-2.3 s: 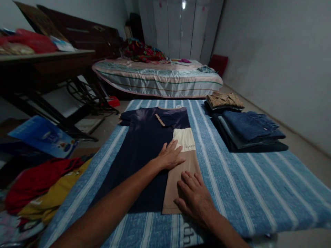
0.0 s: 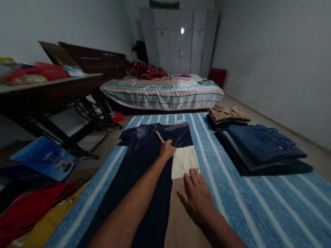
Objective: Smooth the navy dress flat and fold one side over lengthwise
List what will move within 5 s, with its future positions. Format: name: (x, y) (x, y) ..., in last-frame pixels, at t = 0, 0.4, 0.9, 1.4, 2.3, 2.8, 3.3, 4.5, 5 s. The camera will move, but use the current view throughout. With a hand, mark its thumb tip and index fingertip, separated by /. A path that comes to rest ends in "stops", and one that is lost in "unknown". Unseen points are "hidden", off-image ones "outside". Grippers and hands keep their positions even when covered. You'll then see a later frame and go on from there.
left hand: (174, 148)/(173, 142) (174, 145)/(170, 137) (172, 145)/(173, 137) (191, 146)/(193, 145) (194, 153)/(193, 145) (191, 159)/(189, 149) (185, 164)/(186, 154) (191, 167)/(192, 157) (186, 163)/(183, 155)
right hand: (179, 191)/(184, 175) (177, 194)/(182, 177) (164, 215)/(167, 187) (164, 216)/(166, 186) (182, 186)/(186, 169) (179, 192)/(182, 173) (169, 214)/(171, 187) (187, 186)/(190, 168) (184, 187)/(188, 172)

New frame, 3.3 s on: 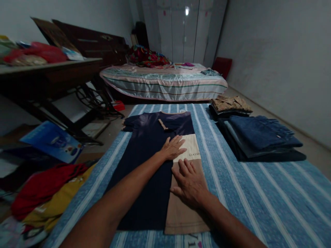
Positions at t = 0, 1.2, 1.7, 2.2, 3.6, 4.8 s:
navy dress with cream and tan panels: (157, 158) (156, 158) (155, 158) (156, 154) (157, 150) (156, 149)
left hand: (185, 150)/(186, 141) (190, 152)/(192, 144) (186, 148)/(183, 142) (185, 143)/(185, 135) (175, 148)/(174, 137) (187, 131)/(188, 131)
right hand: (170, 189)/(172, 168) (186, 168)/(189, 153) (184, 168)/(188, 156) (182, 135)/(186, 130) (175, 143)/(176, 138) (185, 142)/(182, 137)

